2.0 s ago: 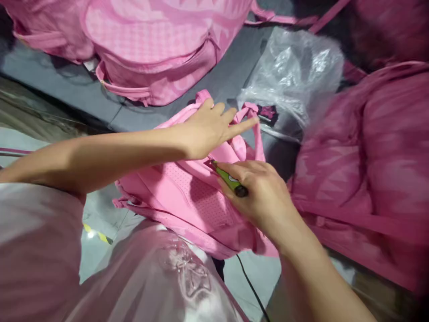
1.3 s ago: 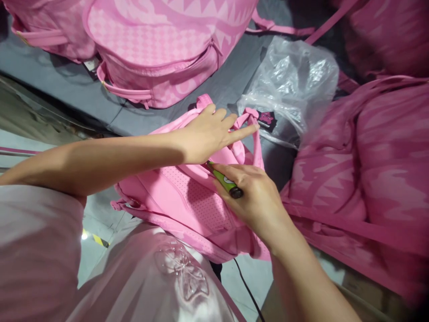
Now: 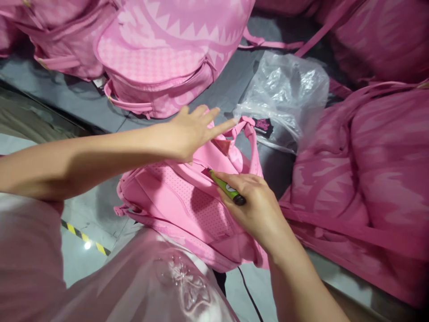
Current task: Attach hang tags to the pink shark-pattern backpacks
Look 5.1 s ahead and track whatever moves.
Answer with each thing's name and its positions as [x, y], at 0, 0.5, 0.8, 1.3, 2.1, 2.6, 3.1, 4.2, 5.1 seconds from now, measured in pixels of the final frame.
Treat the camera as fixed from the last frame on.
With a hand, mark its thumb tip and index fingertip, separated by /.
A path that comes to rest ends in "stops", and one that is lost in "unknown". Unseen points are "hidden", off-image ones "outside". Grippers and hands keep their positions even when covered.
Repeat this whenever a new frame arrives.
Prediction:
pink shark-pattern backpack: [196, 201] [199, 205] [201, 203] [201, 203] [197, 206] [190, 197] [190, 195] [188, 217] [188, 217]
green corded pen tool: [226, 187] [203, 183] [203, 181] [197, 179] [191, 174] [299, 139] hidden [245, 218] [284, 194]
black and pink hang tag: hidden hidden hidden hidden hidden hidden [264, 121] [203, 181] [259, 161]
left hand: [195, 160]/[240, 122] [178, 163]/[217, 127] [174, 158]/[216, 130] [174, 157]/[215, 128] [174, 149]/[215, 128] [169, 140]/[215, 127] [168, 140]/[216, 126] [183, 173]/[191, 179] [184, 169]/[183, 172]
right hand: [218, 186]/[208, 174] [198, 182]/[188, 170] [196, 181]/[188, 166] [187, 176]/[181, 164] [184, 174]/[176, 162] [290, 137]/[280, 131] [266, 131]/[263, 132] [219, 193]/[206, 187] [264, 163]/[265, 172]

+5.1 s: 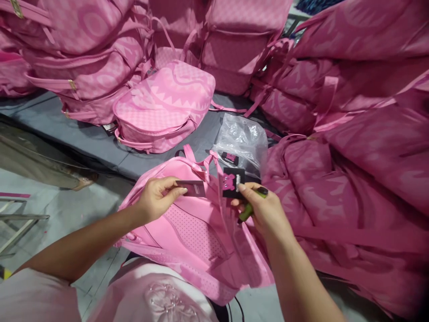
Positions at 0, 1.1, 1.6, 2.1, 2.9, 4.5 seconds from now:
pink shark-pattern backpack: [193, 231] [193, 231] [193, 231] [193, 231] [193, 231] [180, 224]
green corded pen tool: [252, 205] [244, 210] [222, 225] [220, 230] [218, 238] [163, 180]
black and pink hang tag: [232, 182] [216, 205] [224, 218] [224, 218] [214, 224] hidden
left hand: [185, 190]/[184, 192] [214, 208]/[202, 211] [233, 227]/[213, 220] [229, 220]/[214, 218] [208, 204]/[211, 205] [156, 186]/[153, 171]
right hand: [236, 184]/[239, 191] [220, 202]/[227, 210] [215, 208]/[216, 212] unknown

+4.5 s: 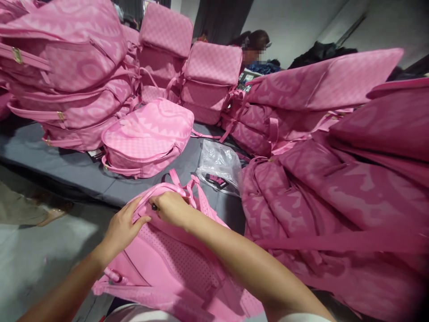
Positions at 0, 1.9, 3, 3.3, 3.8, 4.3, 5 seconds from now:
pink shark-pattern backpack: [174, 255] [234, 17] outside outside hidden hidden hidden
pink shark-pattern backpack: [149, 136] [149, 136] [169, 231] [170, 244] [182, 230] [191, 230] [196, 230]
green corded pen tool: [155, 207] hidden [261, 273] [204, 249] [258, 273] [228, 244] [235, 246]
left hand: [148, 214]/[144, 197] [219, 60]/[226, 40] [116, 239]/[123, 240] [157, 247]/[163, 225] [194, 250]/[218, 249] [205, 201]/[200, 192] [214, 216]/[201, 199]

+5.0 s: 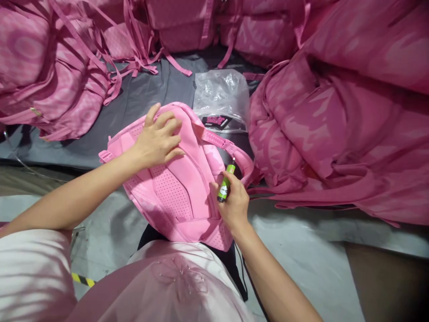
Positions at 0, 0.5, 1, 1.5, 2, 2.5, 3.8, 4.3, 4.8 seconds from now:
pink shark-pattern backpack: [180, 177] [167, 169] [163, 165] [162, 163] [163, 164] [167, 172] [167, 202] [163, 196] [162, 188]
green corded pen tool: [226, 182] [235, 190] [228, 180] [227, 176] [225, 176] [209, 182] [172, 208] [180, 185] [179, 177]
left hand: [189, 158]/[177, 146] [196, 175]/[190, 169] [195, 173]/[191, 170] [195, 170]/[191, 172] [196, 170]/[193, 172] [188, 162]/[179, 156] [164, 164]/[170, 132] [167, 167]/[180, 140] [166, 159]/[181, 134]
right hand: [214, 184]/[223, 171] [216, 182]/[220, 174] [207, 171]/[212, 171] [205, 169]/[211, 169] [205, 168]/[210, 169] [199, 177]/[203, 159] [164, 200]/[156, 194] [173, 185]/[169, 176] [170, 178]/[166, 175]

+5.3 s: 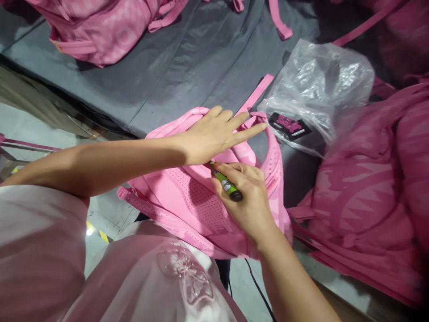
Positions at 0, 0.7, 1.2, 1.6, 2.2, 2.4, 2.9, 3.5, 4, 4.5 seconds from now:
pink shark-pattern backpack: [206, 186] [205, 186] [208, 188] [211, 192] [214, 193] [213, 194] [213, 193] [210, 194] [198, 191] [203, 192]
green corded pen tool: [226, 182] [223, 184] [226, 183] [205, 176] [202, 170] [202, 170] [197, 167] [197, 166] [325, 149] hidden
left hand: [225, 154]/[265, 125] [223, 156]/[266, 126] [205, 150]/[254, 118] [195, 155]/[228, 103] [183, 150]/[225, 105] [182, 149]/[225, 105] [181, 149]/[225, 107] [181, 147]/[224, 106] [181, 137]/[220, 108] [180, 137]/[220, 109]
right hand: [218, 179]/[213, 168] [213, 179]/[211, 170] [214, 178]/[210, 166] [194, 171]/[192, 159] [192, 169]/[190, 155] [190, 166]/[188, 155] [187, 166]/[186, 154] [187, 164]/[184, 154] [292, 126]/[294, 119] [288, 126]/[298, 125]

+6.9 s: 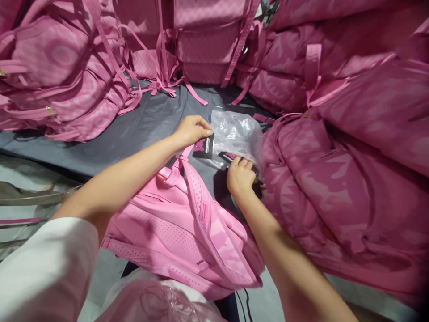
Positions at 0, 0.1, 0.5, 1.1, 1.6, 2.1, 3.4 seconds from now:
green corded pen tool: [257, 182] [256, 182] [208, 205] [169, 202] [142, 191] [163, 180] [212, 210]
black and pink hang tag: [204, 146] [206, 146] [181, 183] [156, 198] hidden hidden hidden
left hand: [210, 134]/[209, 131] [210, 136]/[209, 131] [182, 182]/[179, 181] [134, 206]/[123, 181] [134, 202]/[124, 179] [132, 200]/[127, 182] [134, 200]/[129, 180]
right hand: [236, 166]/[236, 160] [233, 165]/[233, 158] [194, 188]/[186, 189] [170, 201]/[163, 199] [143, 194]/[143, 192] [141, 192]/[142, 193] [181, 208]/[177, 205]

